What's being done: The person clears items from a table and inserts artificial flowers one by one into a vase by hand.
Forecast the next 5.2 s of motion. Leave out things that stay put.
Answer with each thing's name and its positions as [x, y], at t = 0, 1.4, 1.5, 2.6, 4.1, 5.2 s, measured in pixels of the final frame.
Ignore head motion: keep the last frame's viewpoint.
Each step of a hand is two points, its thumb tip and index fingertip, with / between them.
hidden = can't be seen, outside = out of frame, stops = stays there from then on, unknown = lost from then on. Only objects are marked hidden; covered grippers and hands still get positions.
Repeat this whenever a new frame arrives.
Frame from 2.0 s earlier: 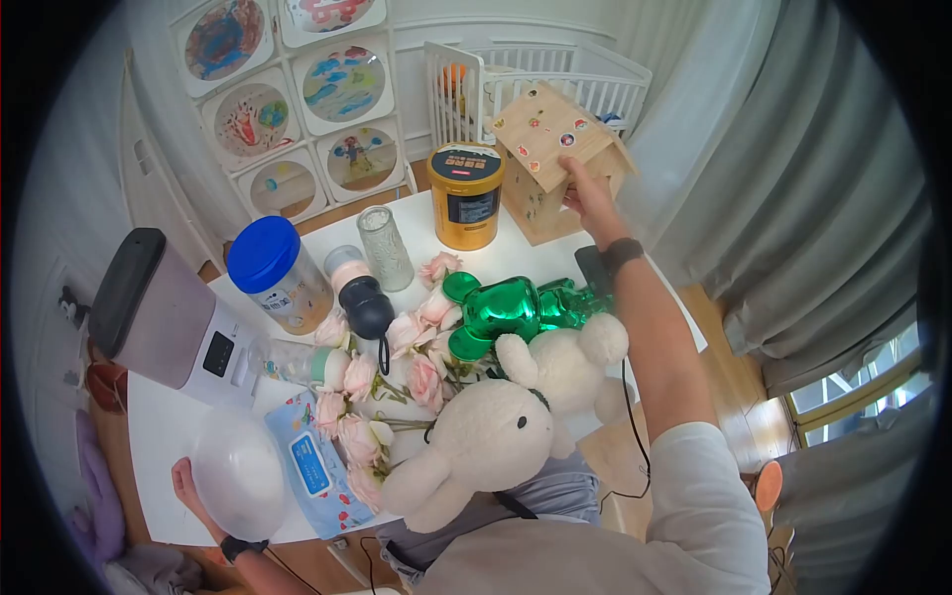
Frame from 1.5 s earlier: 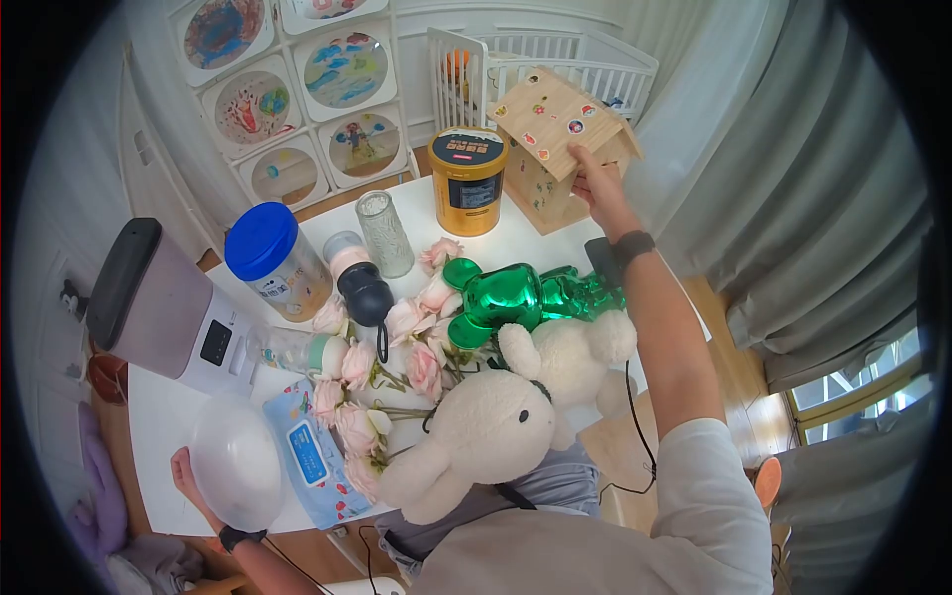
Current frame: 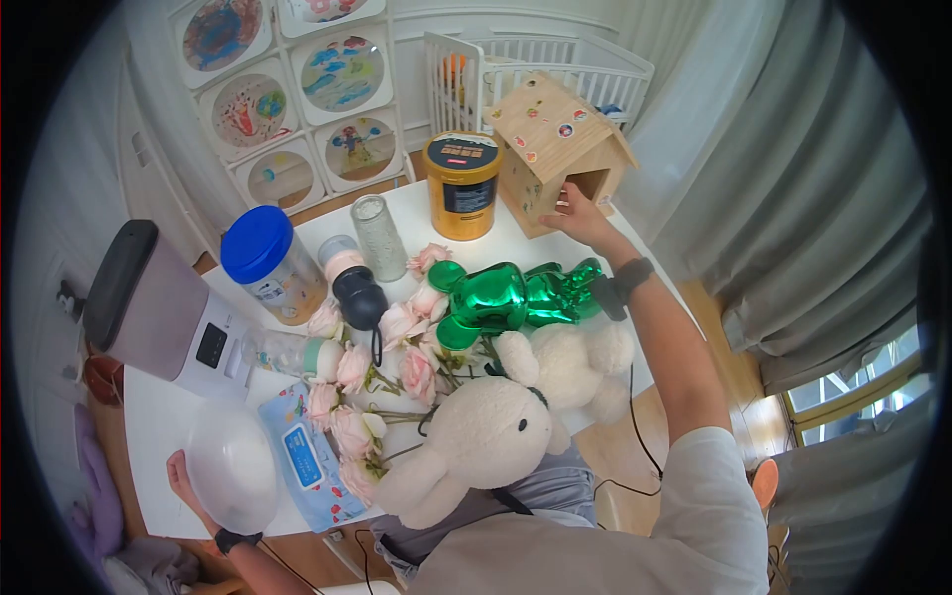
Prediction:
wooden toy house with stickers: [556, 149] [558, 150] [556, 149] [555, 153] [520, 130] [520, 130]
shiny green bear figure: [512, 297] [512, 297] [512, 297] [512, 297] [629, 212] [622, 208]
right hand: [540, 220]/[554, 185] [518, 196]/[546, 191] [525, 197]/[545, 191] [529, 209]/[549, 203] [587, 241]/[626, 214] [575, 384]/[559, 334]

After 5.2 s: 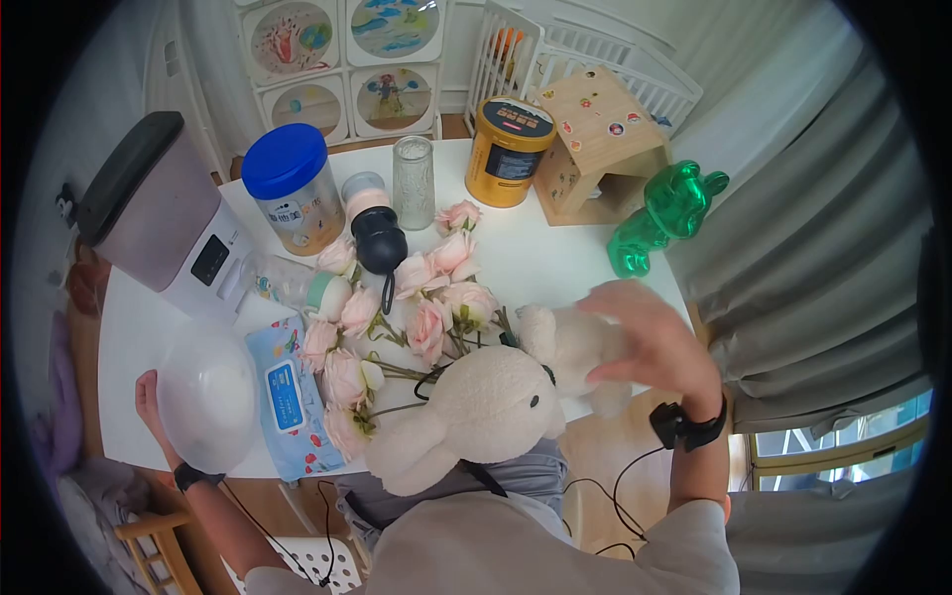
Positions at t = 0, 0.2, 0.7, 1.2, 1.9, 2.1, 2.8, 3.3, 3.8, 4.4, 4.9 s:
white plush rabbit: [509, 391] [515, 382] [608, 209] stops
translucent plastic bowl: [207, 397] [207, 397] [207, 397] [210, 394] [127, 333] [117, 295] [110, 275] stops
white pet feeder with dark lid: [167, 220] [167, 220] [167, 220] [167, 220] [167, 220] [167, 220] [167, 220] [139, 221] [136, 204] stops
blue wet wipes pack: [290, 396] [290, 396] [290, 396] [290, 396] [290, 396] [290, 396] [290, 396] [290, 396] [290, 396] [290, 396] [229, 367]
left hand: [151, 374]/[159, 378] [149, 375]/[157, 379] [149, 375]/[158, 378] [145, 381]/[157, 393] [118, 379]/[125, 384] [111, 322]/[122, 326] [239, 335]/[228, 285] [182, 252]/[183, 264] [161, 247]/[159, 260] [163, 255]/[164, 270] [234, 412]/[201, 361]
right hand: [598, 370]/[596, 317] [580, 367]/[564, 329] [583, 257]/[608, 241] [570, 290]/[577, 293] [503, 315]/[508, 321] [511, 314]/[518, 324] stops

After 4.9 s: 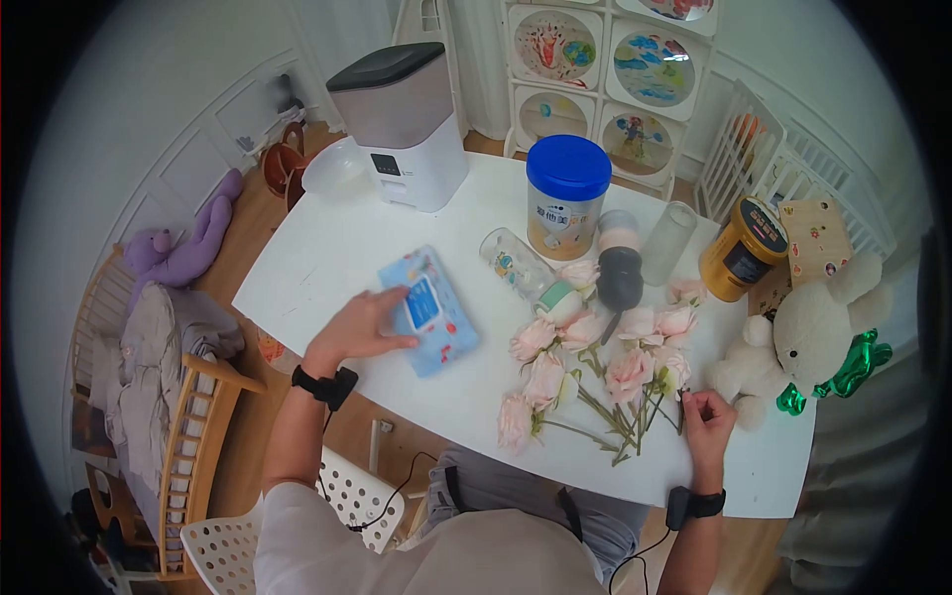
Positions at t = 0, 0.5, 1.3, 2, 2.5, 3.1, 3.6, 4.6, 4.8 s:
blue wet wipes pack: [427, 309] [382, 241] stops
formula can with blue lid: [565, 196] [565, 196] [554, 183] [492, 158] stops
clear bottle with green and white cap: [531, 277] [531, 277] [531, 277] [531, 277] [538, 276] [549, 175] stops
black and pink bottle with loop: [619, 265] [619, 265] [619, 265] [619, 265] [619, 265] [619, 265] [607, 248] [597, 194] [602, 194]
left hand: [417, 349]/[405, 290] [407, 268]/[364, 235] [563, 192]/[558, 141] [492, 166]/[495, 116] [495, 279]/[523, 243] [563, 215]/[544, 186] [561, 225]/[544, 189] [561, 228]/[544, 190] [561, 226]/[544, 198]
right hand: [689, 396]/[690, 407] [692, 395]/[693, 407] [691, 397]/[692, 407] [689, 396]/[691, 404] [690, 395]/[692, 403] [656, 317]/[667, 294] [604, 299]/[620, 248] [599, 201]/[602, 157] [601, 190]/[609, 137]

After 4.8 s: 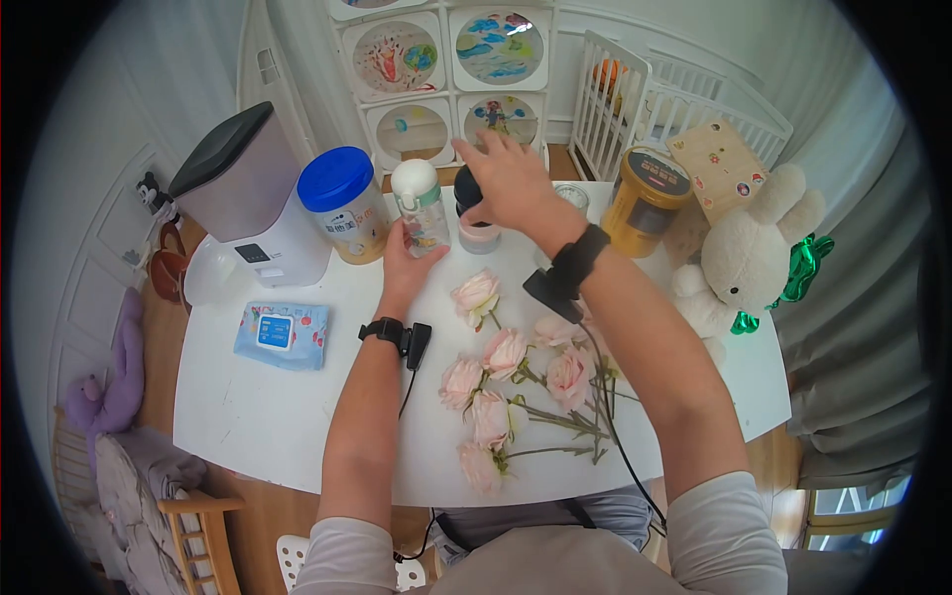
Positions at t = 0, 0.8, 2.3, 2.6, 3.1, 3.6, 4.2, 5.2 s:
clear bottle with green and white cap: [421, 207] [440, 224] stops
clear glass vase: [571, 201] [571, 201] [543, 263] [522, 298] stops
pink artificial rose: [479, 464] [479, 464] [410, 372] [393, 359] [356, 276] [438, 135] [495, 203] [430, 244]
pink artificial rose: [491, 418] [491, 418] [491, 418] [491, 418] [449, 326] [628, 103] [545, 174] [496, 206]
pink artificial rose: [504, 353] [504, 353] [504, 353] [504, 353] [504, 353] [504, 353] [504, 353] [604, 298]
left hand: [447, 251]/[420, 227] [428, 313]/[406, 280] [483, 411]/[472, 397] [445, 407]/[433, 412] [393, 335]/[380, 310] [498, 176]/[535, 172] [546, 239]/[551, 226] [523, 243]/[524, 208]
right hand: [475, 203]/[466, 144] [598, 304]/[619, 256] [532, 276]/[552, 232] [539, 383]/[552, 372] [511, 383]/[522, 381] [598, 202]/[599, 193] [538, 253]/[540, 239] [587, 325]/[578, 310]

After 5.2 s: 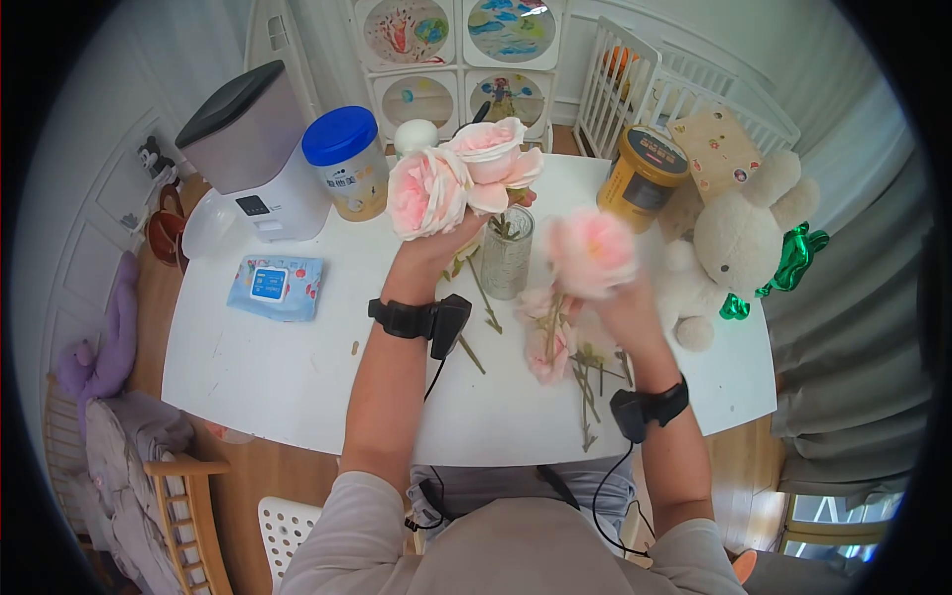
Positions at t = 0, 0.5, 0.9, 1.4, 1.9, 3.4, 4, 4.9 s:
pink artificial rose: [427, 192] [421, 195] [450, 194] [420, 190] [433, 197] [410, 199] [398, 197] [427, 200]
pink artificial rose: [492, 158] [483, 144] [488, 141] [476, 141] [472, 140] [479, 130] [469, 126] [459, 135]
pink artificial rose: [592, 253] [570, 165] [551, 157] [545, 151] [540, 145] [546, 175] [527, 165] [524, 138]
pink artificial rose: [428, 267] [428, 267] [428, 267] [531, 223] [662, 174] [482, 188] [458, 176] [505, 188]
pink artificial rose: hidden hidden hidden hidden hidden hidden [647, 195] [578, 177]
left hand: [517, 195]/[520, 165] [516, 183]/[516, 158] [533, 214]/[525, 169] [530, 189]/[527, 174] [541, 210]/[525, 151] [507, 231]/[494, 172] [507, 204]/[497, 165] [525, 222]/[500, 161]
right hand: [575, 281]/[567, 266] [557, 195]/[554, 169] [529, 273]/[541, 267] [499, 359]/[504, 353] [580, 198]/[578, 193] [476, 333]/[478, 321] [583, 212]/[586, 185] [558, 250]/[566, 238]

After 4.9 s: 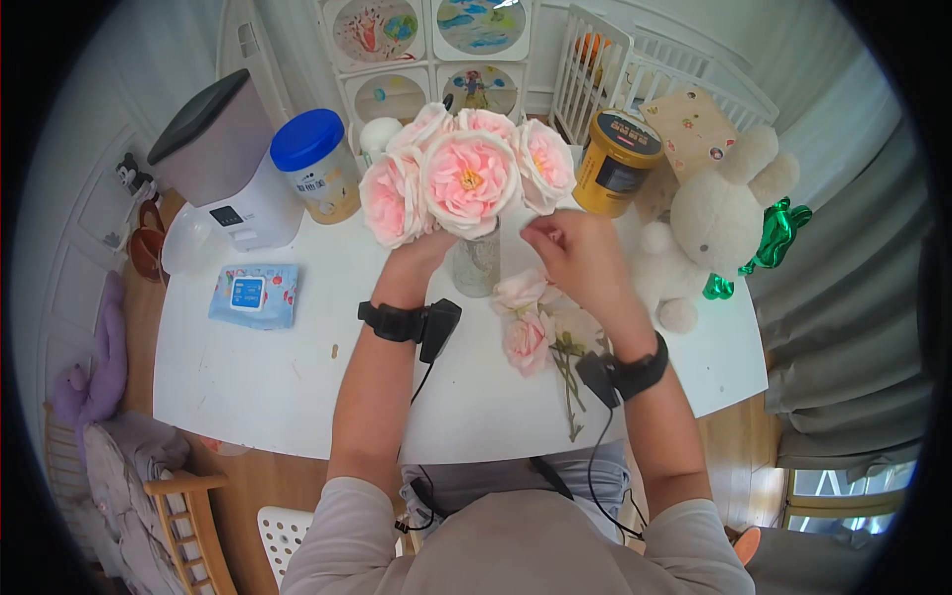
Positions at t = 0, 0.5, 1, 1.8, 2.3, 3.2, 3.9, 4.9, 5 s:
pink artificial rose: [422, 129] [411, 128] [411, 126] [400, 126] [417, 136] hidden hidden hidden hidden
pink artificial rose: [486, 128] [475, 118] [466, 110] [453, 113] [480, 125] hidden [444, 125] [488, 138] [479, 138]
pink artificial rose: [470, 180] [465, 164] [464, 163] [453, 172] [454, 190] hidden [470, 198] [479, 213] [459, 210]
pink artificial rose: [544, 164] [530, 159] [529, 141] [515, 120] [533, 143] hidden [511, 135] [543, 157] [535, 157]
pink artificial rose: [574, 323] [583, 302] [572, 296] [554, 181] [530, 204] hidden hidden hidden hidden
pink artificial rose: [557, 268] [557, 268] [557, 268] hidden hidden [643, 190] [587, 172] [534, 216] [521, 215]
left hand: [493, 212]/[464, 153] [484, 204]/[455, 155] [478, 211]/[461, 158] [450, 192]/[442, 146] [472, 213]/[439, 154] unknown
right hand: [527, 239]/[536, 226] [547, 353]/[559, 340] [552, 338]/[560, 345] [513, 195]/[532, 167] [531, 231]/[534, 215] [595, 239]/[598, 229] [528, 197]/[529, 172] [570, 268]/[586, 267] [566, 270]/[581, 269]

